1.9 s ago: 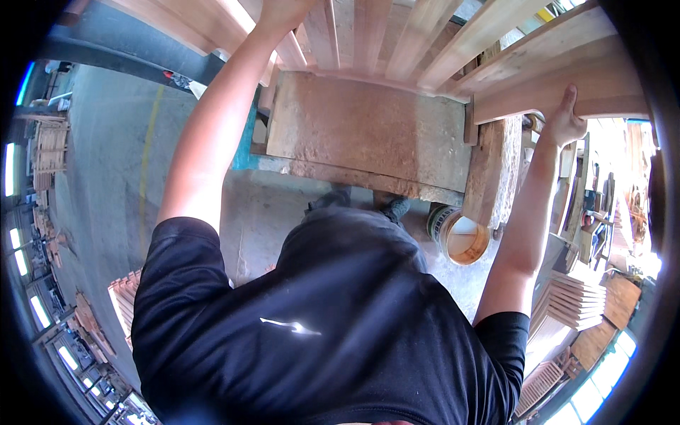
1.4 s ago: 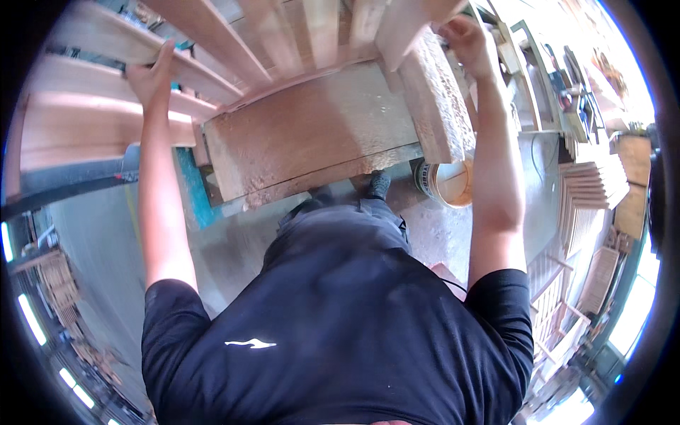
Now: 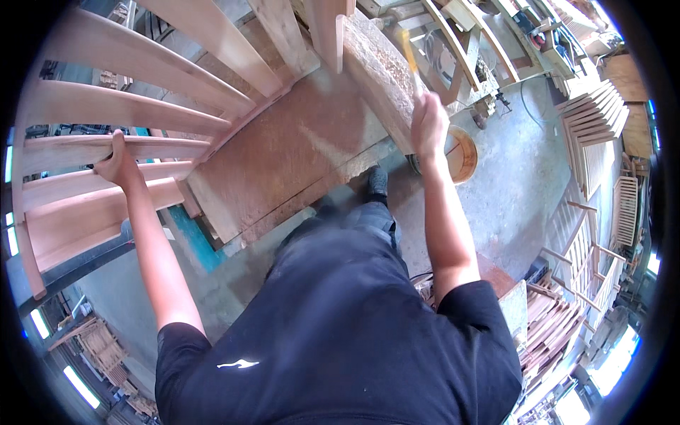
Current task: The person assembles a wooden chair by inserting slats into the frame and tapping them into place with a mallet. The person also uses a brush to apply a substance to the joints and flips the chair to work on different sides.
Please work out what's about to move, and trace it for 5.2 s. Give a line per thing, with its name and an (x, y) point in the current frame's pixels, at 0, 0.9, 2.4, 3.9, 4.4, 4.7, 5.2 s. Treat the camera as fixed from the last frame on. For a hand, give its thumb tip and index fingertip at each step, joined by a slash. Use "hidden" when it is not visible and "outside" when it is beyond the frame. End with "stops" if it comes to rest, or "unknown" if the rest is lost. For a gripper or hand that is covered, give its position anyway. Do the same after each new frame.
small yellow-handled brush: (409, 55) (313, 57) (451, 213) (458, 159) (508, 138) (429, 126) hidden
left hand: (119, 131)/(116, 132) (116, 131)/(108, 151) (380, 150)/(374, 113) (440, 142)/(441, 135) (391, 163)/(383, 141) (193, 158)/(167, 159) (118, 121)/(112, 126)
right hand: (414, 96)/(419, 98) (319, 70)/(313, 60) (451, 228)/(451, 228) (456, 173)/(457, 173) (498, 157)/(497, 153) (433, 140)/(437, 131) (322, 68)/(322, 62)

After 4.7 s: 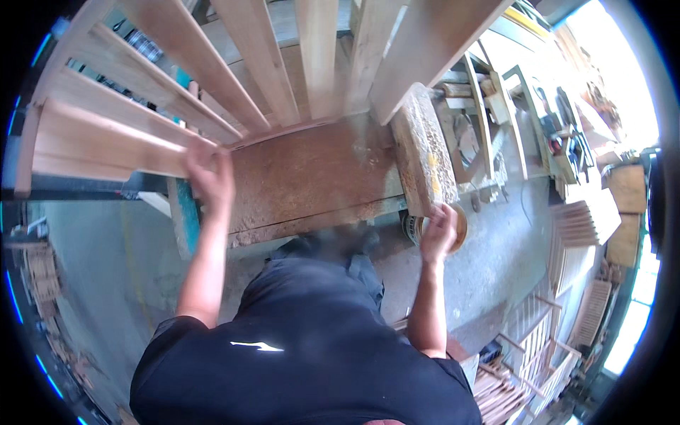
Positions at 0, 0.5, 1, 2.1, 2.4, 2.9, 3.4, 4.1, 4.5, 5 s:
slatted wooden chair frame: (218, 64) (234, 47) (236, 38) (285, 43) (282, 42) (284, 36) (280, 32) (278, 32) (258, 35) (280, 17)
small yellow-handled brush: (438, 198) hidden hidden (467, 143) (466, 143) (467, 144) (477, 150) outside hidden outside
left hand: (226, 151)/(200, 140) (170, 78)/(159, 79) (171, 74)/(156, 78) (192, 78)/(154, 82) (191, 76)/(155, 80) (191, 76)/(160, 80) (191, 79)/(161, 79) (224, 126)/(208, 124) (245, 120)/(258, 112) (260, 110)/(272, 100)
right hand: (437, 210)/(442, 204) (363, 116)/(364, 111) (371, 141)/(372, 134) (457, 163)/(461, 165) (456, 163)/(460, 164) (458, 165)/(462, 166) (455, 169)/(464, 167) outside unknown

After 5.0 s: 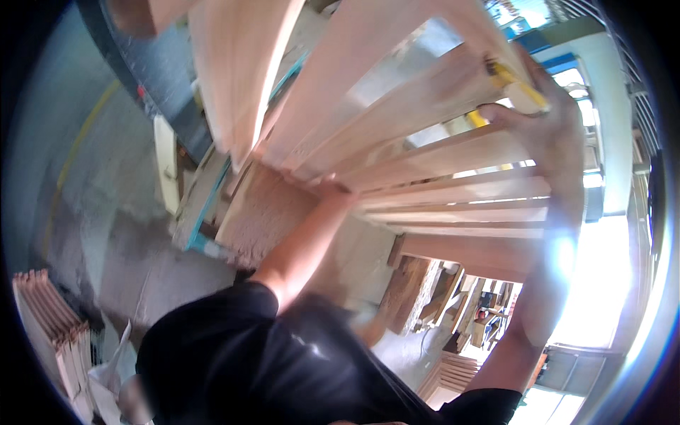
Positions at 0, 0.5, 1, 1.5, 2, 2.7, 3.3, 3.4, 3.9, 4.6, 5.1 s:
slatted wooden chair frame: (436, 154) (536, 187) (501, 197) (451, 190) (440, 180) (431, 180) (409, 152) (410, 152) (410, 154) (404, 157) (418, 159)
small yellow-handled brush: (517, 84) hidden (436, 260) (381, 226) (369, 244) (551, 336) (580, 245) (578, 241) (578, 230) (580, 240) (523, 264)
left hand: (334, 171)/(346, 170) (370, 74)/(395, 68) (595, 145)/(574, 76) (493, 178)/(492, 125) (469, 182)/(465, 135) (375, 161)/(362, 108) (369, 121)/(348, 92) (368, 122)/(348, 92) (368, 121)/(350, 94) (368, 122)/(351, 97) (387, 131)/(367, 104)

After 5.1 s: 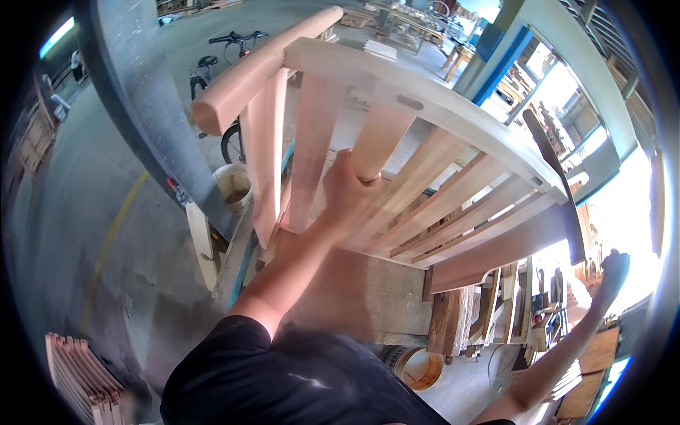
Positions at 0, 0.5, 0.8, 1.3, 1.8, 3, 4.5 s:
slatted wooden chair frame: (409, 186) (408, 182) (412, 174) (409, 174) (410, 190) (382, 186) (415, 210)
small yellow-handled brush: (540, 240) (501, 279) (417, 193) (327, 84) (322, 67) (479, 240) (504, 249)
left hand: (378, 172)/(357, 156) (375, 172)/(357, 158) (376, 174)/(359, 157) (375, 157)/(369, 151) (379, 161)/(371, 161) (352, 157)/(340, 147) (364, 172)/(342, 150)
right hand: (618, 260)/(617, 250) (498, 279)/(494, 275) (422, 225)/(423, 204) (342, 125)/(342, 111) (349, 138)/(347, 103) (480, 252)/(483, 257) (490, 246)/(493, 254)

